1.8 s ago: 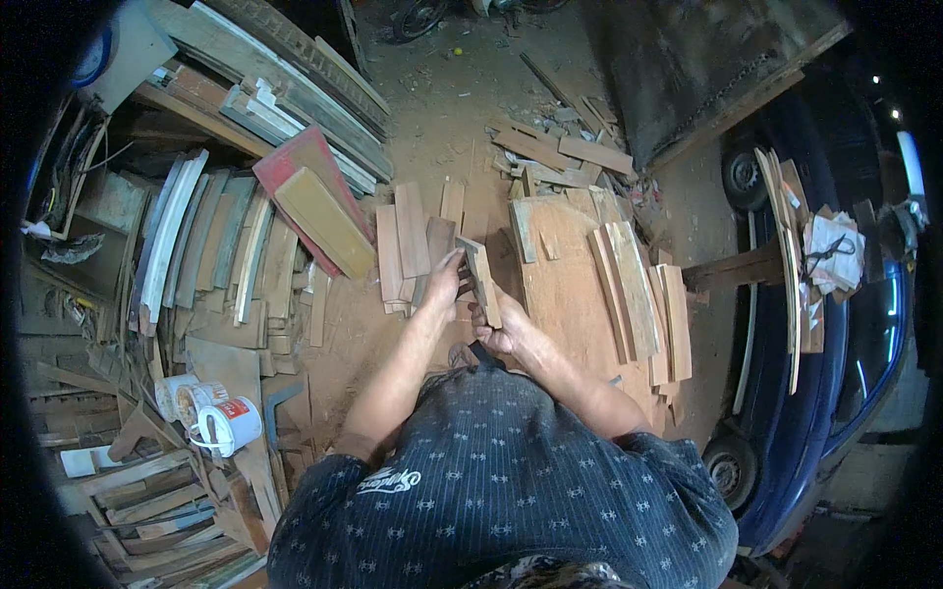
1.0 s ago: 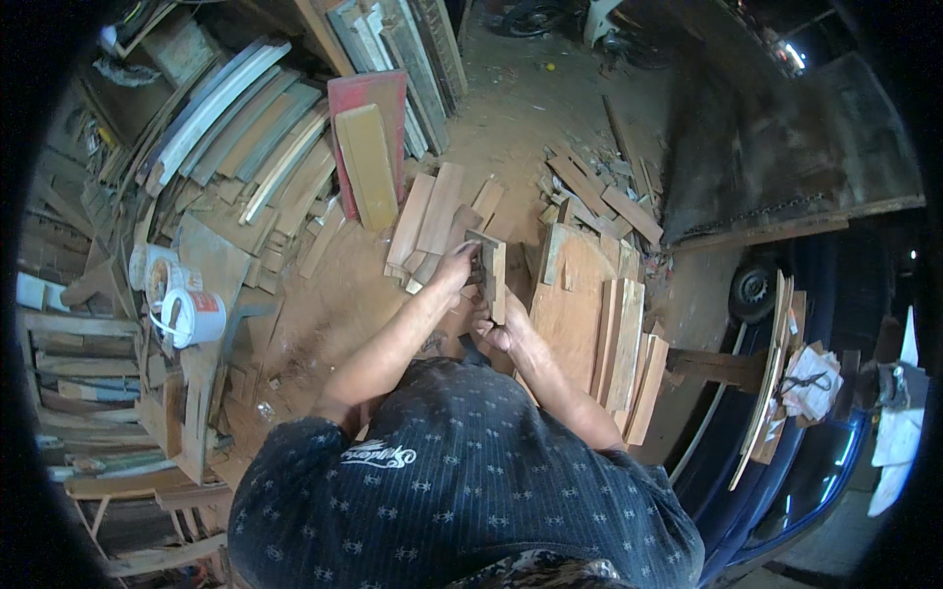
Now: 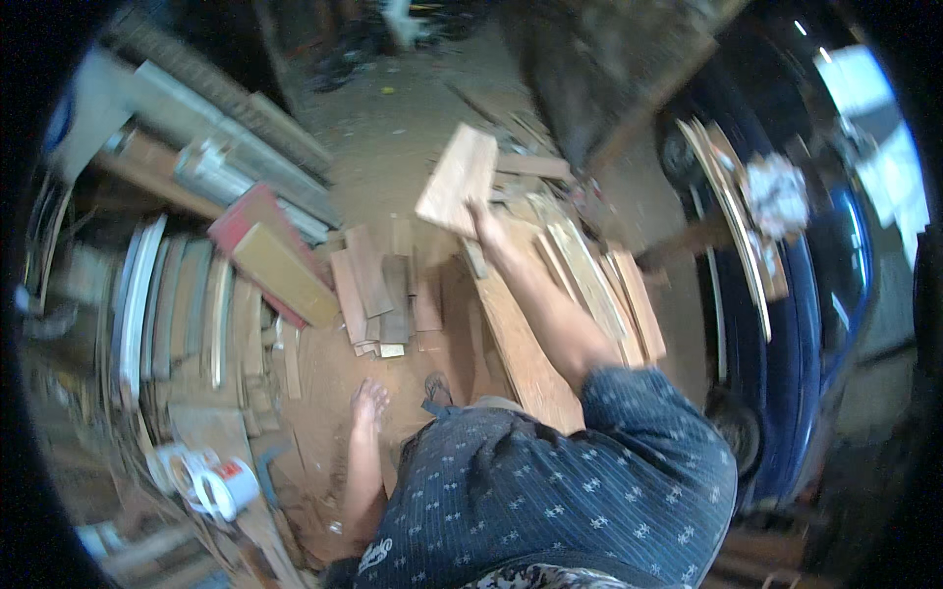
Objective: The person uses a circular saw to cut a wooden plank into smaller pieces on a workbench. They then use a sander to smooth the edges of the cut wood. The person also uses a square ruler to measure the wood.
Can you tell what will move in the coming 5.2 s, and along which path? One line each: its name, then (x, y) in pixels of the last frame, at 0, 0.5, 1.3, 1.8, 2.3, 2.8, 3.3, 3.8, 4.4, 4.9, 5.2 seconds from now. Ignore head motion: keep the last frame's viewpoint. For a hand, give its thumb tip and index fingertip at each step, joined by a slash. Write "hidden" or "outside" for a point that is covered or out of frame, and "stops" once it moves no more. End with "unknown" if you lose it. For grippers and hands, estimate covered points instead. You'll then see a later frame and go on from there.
thick plank with one weathered face: (592, 283) (592, 283) (605, 288) (588, 335) (542, 338) (537, 299) (479, 307) (479, 303) (482, 322) stops
wooden-handled hammer: hidden (575, 407) (575, 407) (575, 407) (575, 407) (575, 407) (575, 407) (575, 407) (575, 407) (564, 410) (637, 480)
left hand: (368, 379)/(370, 378) (357, 431)/(361, 435) (334, 539)/(332, 545) (398, 448)/(392, 446) (471, 302)/(494, 313) (458, 348)/(456, 357) (362, 392)/(364, 405) (384, 431)/(378, 439) (390, 424)/(388, 433) (397, 437)/(393, 442) (397, 457)/(392, 463)
right hand: (468, 202)/(468, 207) (485, 349)/(487, 353) (548, 330)/(573, 303) (540, 341)/(537, 344) (527, 383)/(511, 376) (532, 358)/(548, 349) (490, 362)/(497, 344) (486, 347)/(497, 328) (573, 461)/(585, 451) (555, 434)/(561, 432) (617, 494)/(612, 493)

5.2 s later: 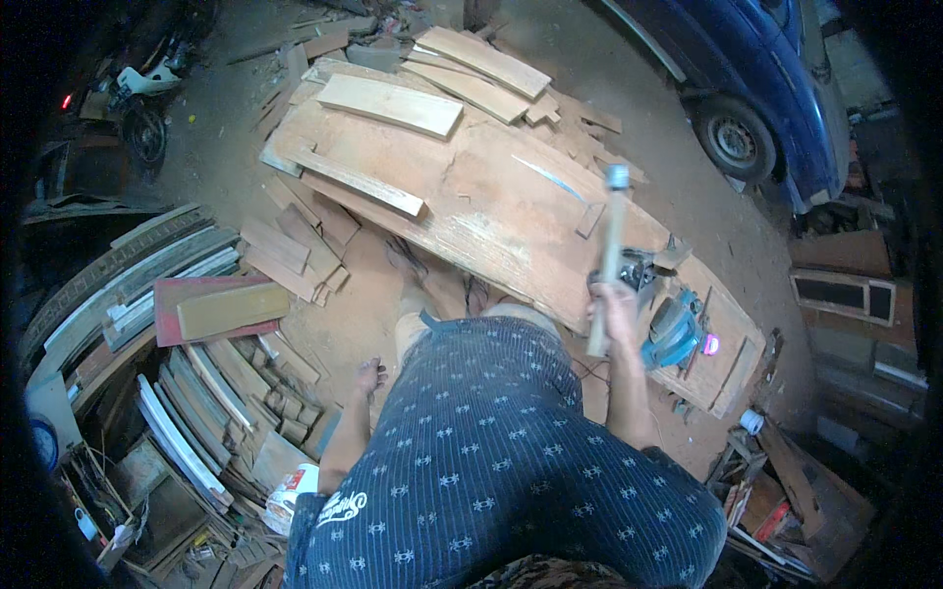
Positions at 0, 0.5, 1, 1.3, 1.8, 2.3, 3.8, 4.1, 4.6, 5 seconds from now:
wooden-handled hammer: (609, 258) (713, 334) (696, 378) stops
teal circular saw: (631, 280) (631, 280) (631, 280) (634, 271) (659, 264) (541, 234) (471, 258) (471, 254) (465, 256) (456, 249)
left hand: (375, 355)/(380, 361) (366, 304)/(368, 308) (371, 320)/(374, 325) (382, 324)/(390, 337) (370, 342)/(372, 344) (306, 280)/(311, 281) (430, 222)/(423, 239) (433, 233)/(431, 243) (423, 238)/(422, 249) (412, 234)/(413, 245)
right hand: (598, 286)/(594, 287) (690, 345)/(690, 350) (624, 284)/(617, 284) (592, 297)/(595, 287) (642, 248)/(652, 244) (543, 231)/(545, 236) (460, 292)/(471, 269) (455, 277)/(473, 265) (460, 281)/(468, 265) (449, 275)/(460, 258)

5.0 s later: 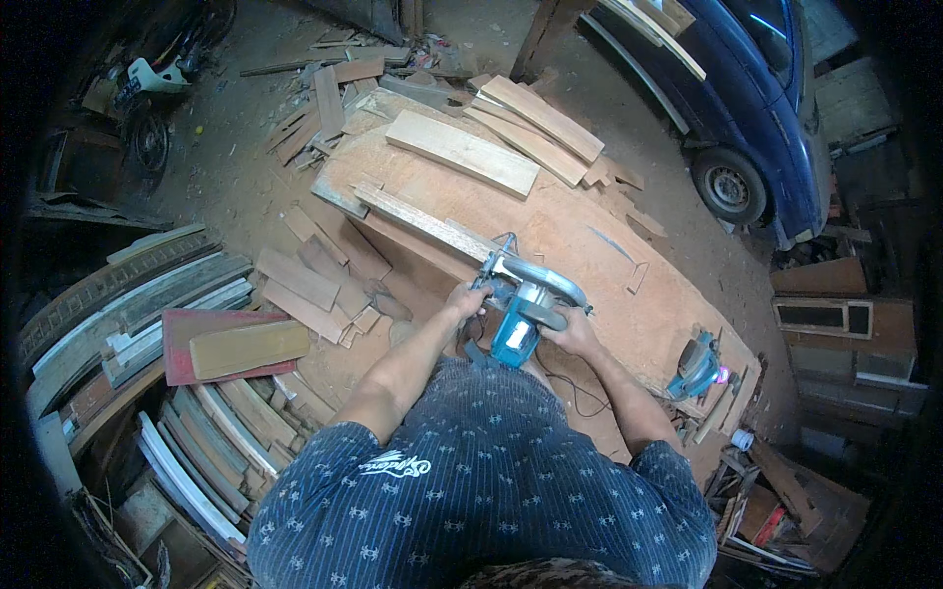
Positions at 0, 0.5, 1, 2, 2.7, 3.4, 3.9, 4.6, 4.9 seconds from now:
teal circular saw: (528, 303) (515, 297) (507, 295) (456, 276) (449, 269) (443, 268) (440, 268) (436, 265) (427, 260)
left hand: (493, 288)/(489, 298) (480, 282)/(477, 292) (470, 278)/(465, 283) (423, 260)/(422, 265) (415, 256)/(412, 260) (407, 255)/(404, 259) (403, 249)/(400, 254) (397, 246)/(394, 252) (387, 239)/(386, 245)
right hand: (543, 331)/(548, 315) (531, 325)/(535, 308) (521, 323)/(523, 307) (460, 302)/(466, 286) (453, 295)/(458, 285) (448, 296)/(453, 283) (441, 299)/(446, 283) (433, 295)/(445, 281) (421, 287)/(432, 275)

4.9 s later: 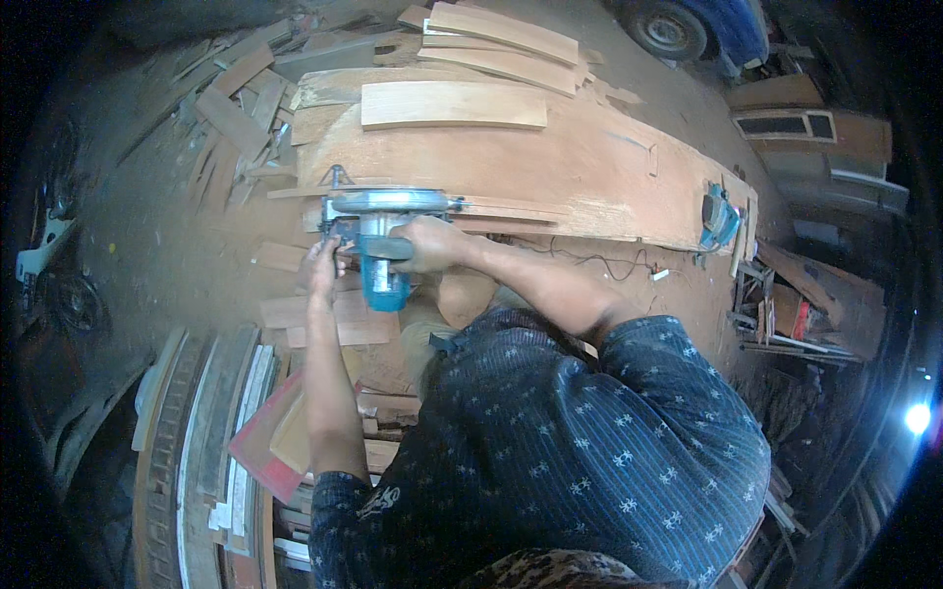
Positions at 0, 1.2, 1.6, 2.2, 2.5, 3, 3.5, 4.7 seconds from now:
thick plank with one weathered face: (494, 215) (494, 215) (494, 215) (486, 155) (532, 154) (499, 182) (440, 205) (391, 199)
teal circular saw: (386, 236) (634, 276) (653, 294) (657, 316) (655, 299) (653, 304) (647, 311) (610, 277)
left hand: (335, 236)/(338, 242) (595, 236)/(588, 234) (579, 242)/(565, 223) (459, 111)/(448, 84) (447, 68)/(426, 55) (424, 189)/(410, 132) (353, 225)/(355, 197) (317, 211)/(312, 188)
right hand: (395, 270)/(399, 250) (631, 328)/(638, 311) (632, 337)/(642, 323) (644, 348)/(647, 338) (640, 336)/(645, 326) (640, 338)/(648, 326) (642, 349)/(646, 335) (604, 320)/(614, 312)

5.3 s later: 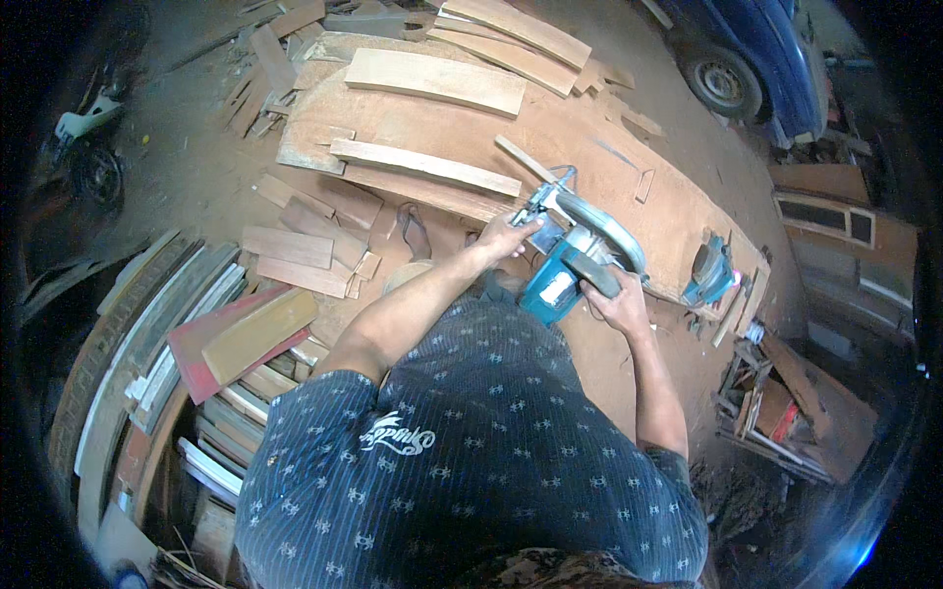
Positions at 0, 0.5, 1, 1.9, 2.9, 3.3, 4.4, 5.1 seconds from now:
thick plank with one weathered face: (424, 168) (424, 168) (424, 168) (424, 168) (424, 168) (424, 168) (424, 168) (434, 188)
teal circular saw: (578, 253) (564, 237) (545, 233) (487, 214) (380, 192) (338, 186) (362, 153) (694, 235)
left hand: (542, 225)/(535, 228) (509, 215)/(504, 222) (494, 209)/(490, 218) (454, 201)/(451, 210) (365, 187)/(366, 193) (339, 182)/(340, 188) (346, 171)/(359, 179) (439, 181)/(449, 196)
right hand: (584, 287)/(591, 274) (571, 254)/(572, 239) (556, 247)/(558, 231) (517, 237)/(514, 218) (411, 221)/(417, 207) (374, 217)/(384, 205) (438, 192)/(465, 158) (661, 209)/(664, 210)

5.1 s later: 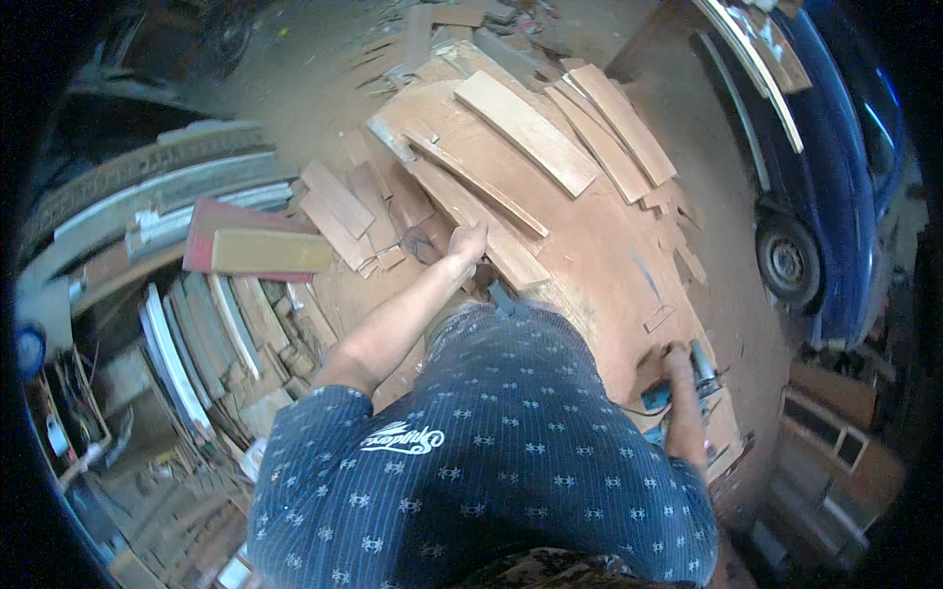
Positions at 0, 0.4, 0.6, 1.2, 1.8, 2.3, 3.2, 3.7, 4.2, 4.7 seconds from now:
thick plank with one weathered face: (476, 224) (459, 252) (433, 255) (391, 281) (357, 241) (437, 250) (519, 207) (548, 260) (559, 282) (565, 294)
thin sawn wooden slat: (477, 184) (477, 184) (477, 184) (488, 235) (436, 235) (355, 237) stops
teal circular saw: (678, 386) (674, 359) (684, 361) stops
left hand: (483, 221)/(485, 238) (456, 245)/(467, 250) (431, 267)/(461, 262) (389, 291)/(398, 288) (365, 269)/(360, 259) (408, 245)/(428, 236) (524, 247)/(513, 200) (547, 335)/(562, 313) (542, 304)/(538, 267) (552, 303)/(531, 277)
right hand: (663, 350)/(666, 352) (622, 348)/(627, 346) (560, 262)/(572, 247) (525, 270)/(528, 259) (409, 263)/(406, 251) (461, 221)/(445, 243) (535, 240)/(532, 191) (562, 290)/(580, 269) (575, 308)/(583, 268) (580, 306)/(598, 271)

